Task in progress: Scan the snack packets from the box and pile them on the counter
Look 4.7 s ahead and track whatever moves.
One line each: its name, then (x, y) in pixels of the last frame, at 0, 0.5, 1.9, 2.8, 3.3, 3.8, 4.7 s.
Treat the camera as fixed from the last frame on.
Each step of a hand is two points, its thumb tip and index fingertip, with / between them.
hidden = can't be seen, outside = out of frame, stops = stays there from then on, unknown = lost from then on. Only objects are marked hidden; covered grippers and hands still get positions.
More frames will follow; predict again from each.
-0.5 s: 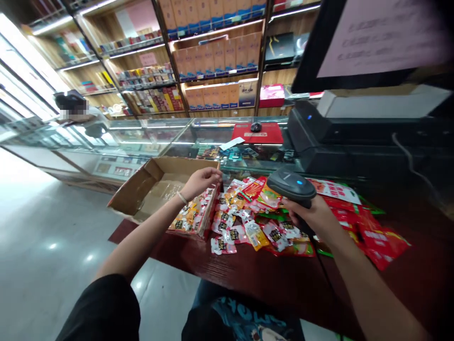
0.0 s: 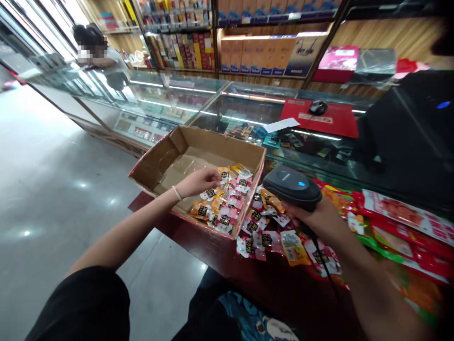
black barcode scanner: (292, 188) hidden (312, 217) (443, 250) outside outside (300, 181)
pink and white snack packet: (235, 200) (234, 200) (237, 186) (326, 208) (365, 226) (363, 226) hidden
left hand: (220, 188)/(222, 184) (230, 219)/(238, 206) (223, 161)/(253, 169) (336, 214)/(340, 208) (389, 245)/(387, 218) (323, 207)/(328, 195) (241, 214)/(240, 198)

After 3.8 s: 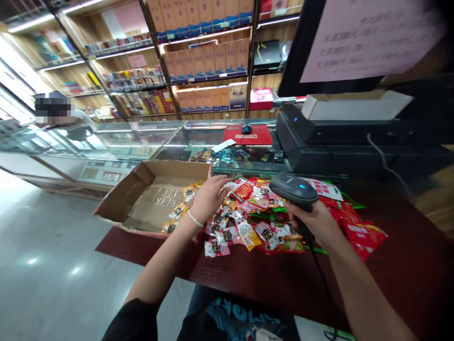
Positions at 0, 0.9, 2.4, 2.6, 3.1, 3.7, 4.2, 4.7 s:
black barcode scanner: (293, 191) (227, 180) (257, 208) (266, 211) (336, 205) (349, 208) (271, 191) (215, 177)
pink and white snack packet: hidden (201, 210) (212, 194) (218, 195) (271, 188) (273, 196) stops
left hand: (233, 190)/(236, 183) (202, 219)/(201, 207) (200, 171)/(227, 183) (209, 172)/(234, 187) (284, 179)/(274, 181) (275, 176)/(276, 176) (198, 169)/(199, 167) (184, 188)/(185, 183)
right hand: (283, 204)/(291, 213) (220, 191)/(228, 196) (254, 223)/(251, 210) (262, 226)/(258, 212) (321, 216)/(325, 223) (333, 218)/(337, 227) (261, 203)/(270, 212) (209, 189)/(217, 192)

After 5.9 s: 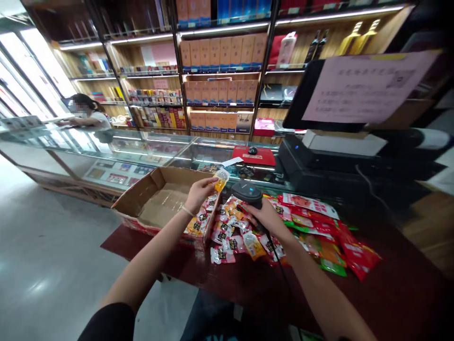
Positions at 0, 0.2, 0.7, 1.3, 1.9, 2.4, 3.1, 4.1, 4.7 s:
black barcode scanner: (248, 192) (264, 207) (286, 250) (315, 256) (242, 202) (224, 182) (234, 182) (275, 236) (281, 240)
yellow and white snack packet: (221, 179) (235, 187) (253, 218) (272, 247) hidden hidden hidden hidden hidden
yellow and white snack packet: hidden hidden hidden hidden (204, 202) (205, 194) (204, 172) (244, 214) (251, 223)
left hand: (218, 186)/(218, 179) (232, 194)/(226, 181) (248, 226)/(246, 211) (266, 251)/(271, 244) (193, 195)/(197, 190) (201, 196)/(207, 189) (204, 180)/(205, 175) (240, 205)/(256, 209) (251, 212)/(255, 212)
right hand: (242, 205)/(248, 207) (258, 219)/(260, 215) (280, 264)/(284, 259) (306, 266)/(311, 272) (235, 219)/(241, 218) (219, 194)/(225, 192) (230, 196)/(234, 192) (272, 249)/(272, 233) (277, 253)/(278, 242)

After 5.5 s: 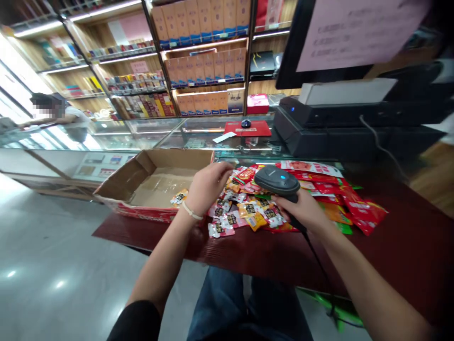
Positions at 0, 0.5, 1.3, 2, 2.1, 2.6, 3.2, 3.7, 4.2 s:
black barcode scanner: (277, 182) (207, 162) (213, 158) (267, 173) (280, 182) (294, 208) (300, 203) (284, 189) (223, 159)
yellow and white snack packet: hidden (177, 196) (180, 181) (213, 177) (227, 183) (241, 195) (240, 189) (242, 205) (241, 206)
left hand: (230, 174)/(234, 173) (178, 179)/(178, 176) (182, 186)/(177, 181) (222, 176)/(217, 178) (232, 178)/(233, 180) (237, 179)/(260, 183) (241, 185)/(240, 182) (237, 192)/(246, 188) (177, 178)/(180, 175)
right hand: (268, 198)/(275, 201) (204, 175)/(210, 177) (209, 170)/(215, 173) (257, 189)/(264, 190) (272, 198)/(275, 191) (290, 224)/(287, 206) (293, 218)/(294, 213) (280, 207)/(281, 203) (218, 172)/(226, 177)

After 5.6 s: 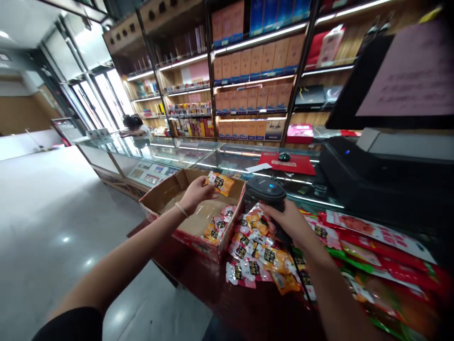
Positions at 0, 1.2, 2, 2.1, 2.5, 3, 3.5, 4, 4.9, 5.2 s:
black barcode scanner: (266, 190) (393, 295) outside outside outside (396, 259) (264, 201) (260, 195) (261, 202) (269, 205)
orange and white snack packet: (221, 183) (294, 220) (355, 244) (360, 234) (354, 239) stops
pink and white snack packet: hidden hidden hidden hidden hidden hidden (227, 212) (231, 212) (225, 185) (224, 184)
left hand: (219, 185)/(214, 183) (286, 224)/(287, 222) (357, 234)/(349, 231) (358, 230)/(353, 221) (341, 234)/(359, 224) (287, 202)/(293, 200) (215, 199)/(217, 196) (230, 225)/(238, 211) (226, 186)/(222, 185) (226, 186)/(222, 184)
right hand: (259, 204)/(267, 211) (376, 313)/(380, 312) outside outside outside (376, 276)/(384, 288) (255, 214)/(263, 223) (250, 204)/(259, 214) (256, 215)/(261, 215) (263, 217)/(270, 218)

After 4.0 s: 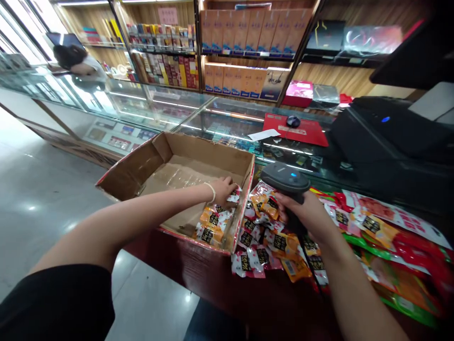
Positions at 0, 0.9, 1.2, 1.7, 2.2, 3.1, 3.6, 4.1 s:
black barcode scanner: (286, 180) (300, 196) (318, 204) (408, 277) (347, 232) (273, 179) (278, 178) (346, 209)
pink and white snack packet: (233, 194) (241, 168) (243, 168) (294, 255) (294, 277) hidden hidden hidden
pink and white snack packet: hidden hidden hidden hidden hidden (226, 192) (226, 192) (256, 173)
left hand: (231, 208)/(239, 190) (237, 166)/(229, 163) (239, 167)/(230, 162) (280, 242)/(280, 237) (294, 278)/(294, 258) (224, 188)/(227, 182) (227, 190)/(224, 189) (252, 175)/(243, 173)
right hand: (272, 194)/(280, 204) (292, 218)/(292, 211) (309, 225)/(310, 219) (390, 297)/(397, 301) unknown

